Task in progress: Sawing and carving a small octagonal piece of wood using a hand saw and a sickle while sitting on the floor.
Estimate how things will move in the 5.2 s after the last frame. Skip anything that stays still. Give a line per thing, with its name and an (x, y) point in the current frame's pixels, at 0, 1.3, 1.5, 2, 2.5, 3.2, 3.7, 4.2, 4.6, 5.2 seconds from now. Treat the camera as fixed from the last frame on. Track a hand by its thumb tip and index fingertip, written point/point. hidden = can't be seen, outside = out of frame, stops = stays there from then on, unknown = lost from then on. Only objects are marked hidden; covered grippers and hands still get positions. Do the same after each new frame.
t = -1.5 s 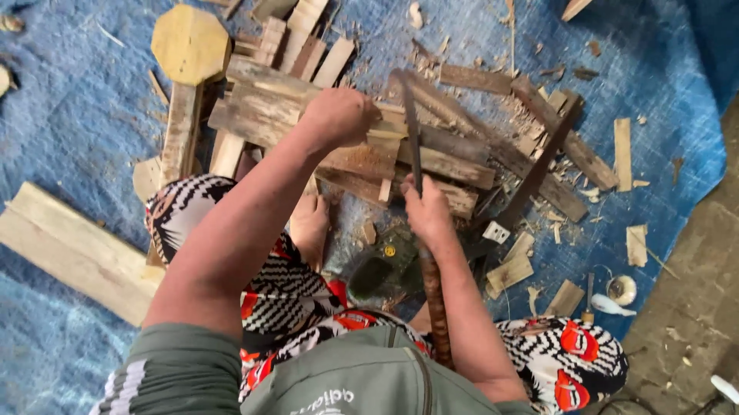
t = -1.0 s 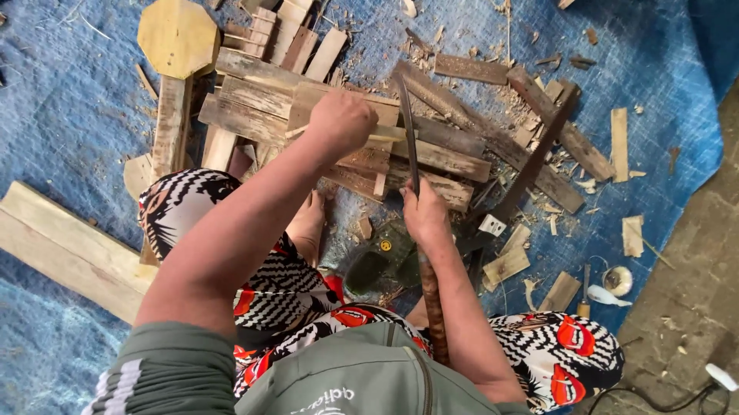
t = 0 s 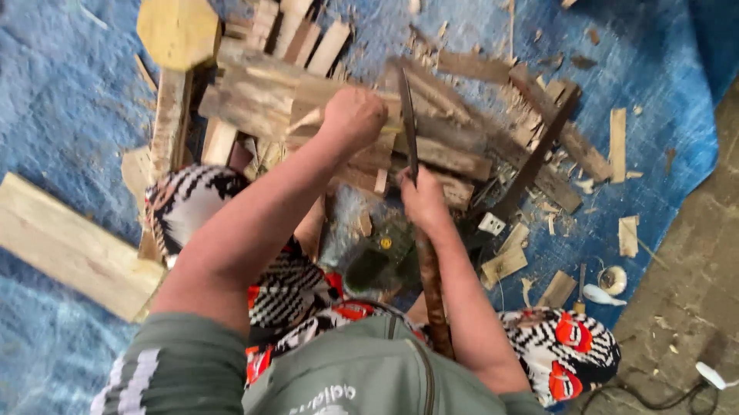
sickle with wooden handle: (419, 207) (455, 170) (417, 196) (431, 185) (418, 199) (417, 200) (432, 178) (415, 204) (426, 185) (415, 206)
left hand: (369, 112)/(361, 123) (371, 112)/(367, 120) (375, 113)/(375, 118) (373, 111)/(368, 116) (371, 108)/(371, 113) (375, 110)/(373, 114) (366, 108)/(361, 117) (366, 111)/(365, 118) (365, 110)/(363, 116) (361, 108)/(359, 117)
right hand: (405, 179)/(403, 184) (427, 173)/(429, 161) (407, 171)/(407, 177) (418, 165)/(420, 161) (397, 168)/(393, 171) (406, 168)/(405, 173) (412, 164)/(413, 160) (395, 173)/(394, 174) (408, 163)/(409, 159) (393, 170)/(386, 170)

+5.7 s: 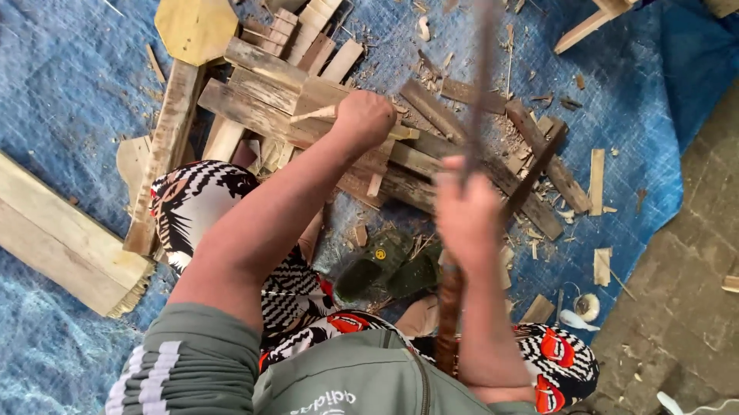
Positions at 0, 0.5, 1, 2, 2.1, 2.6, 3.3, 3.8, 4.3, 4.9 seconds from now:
sickle with wooden handle: (466, 179) (422, 218) (416, 218) (421, 219) (441, 205) (420, 224) (418, 219) (415, 224) (422, 240) (416, 243)
pale pointed wooden stick: (354, 121) (358, 133) (351, 125) (354, 127) (358, 131) (358, 127) (353, 122) (353, 128) (358, 140) (354, 140)
left hand: (381, 116)/(373, 122) (385, 121)/(376, 128) (378, 120)/(371, 129) (379, 122)/(373, 130) (378, 124)/(374, 131) (382, 121)/(376, 129) (383, 121)/(378, 129) (381, 124)/(379, 132) (382, 139)/(378, 143) (379, 137)/(375, 143)
right hand: (444, 170)/(439, 174) (414, 182)/(407, 194) (406, 182)/(400, 188) (412, 182)/(408, 185) (432, 175)/(428, 176) (403, 184)/(399, 189) (410, 187)/(405, 189) (404, 188)/(413, 176) (414, 205)/(418, 189) (618, 250)/(617, 229)

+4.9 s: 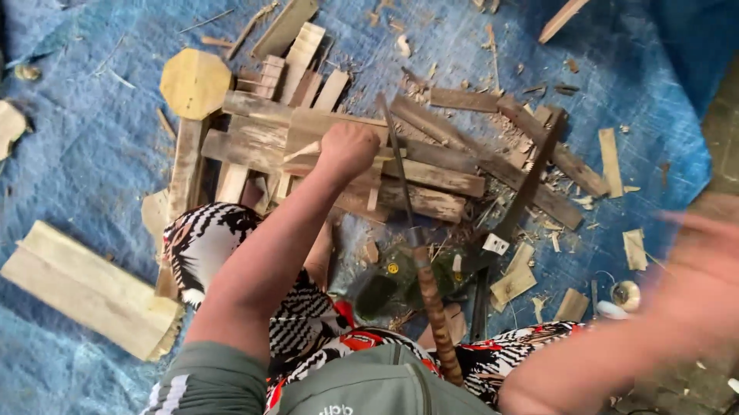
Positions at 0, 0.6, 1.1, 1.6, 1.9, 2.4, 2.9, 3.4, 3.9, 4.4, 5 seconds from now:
sickle with wooden handle: (416, 241) (427, 228) (424, 226) (436, 212) (427, 226) (458, 195) (425, 227) (425, 227) (448, 192) (424, 227) (425, 226)
pale pointed wooden stick: (343, 151) (351, 145) (347, 137) (353, 142) (349, 138) (356, 142) (348, 139) stops
left hand: (365, 144)/(364, 150) (373, 136)/(370, 146) (370, 130)/(367, 139) (371, 136)/(369, 143) (374, 132)/(372, 139) (373, 134)/(372, 141) (373, 133)/(371, 139) (379, 130)/(372, 136) (370, 128)/(367, 134) (373, 126)/(369, 132) (374, 124)/(369, 133)
right hand: (613, 218)/(611, 197) (411, 194)/(408, 199) (410, 196)/(408, 200) (420, 196)/(420, 200) (408, 193)/(406, 202) (431, 192)/(430, 187) (409, 194)/(407, 197) (410, 195)/(409, 203) (426, 193)/(426, 188) (406, 195)/(402, 198) (402, 187)/(402, 204)

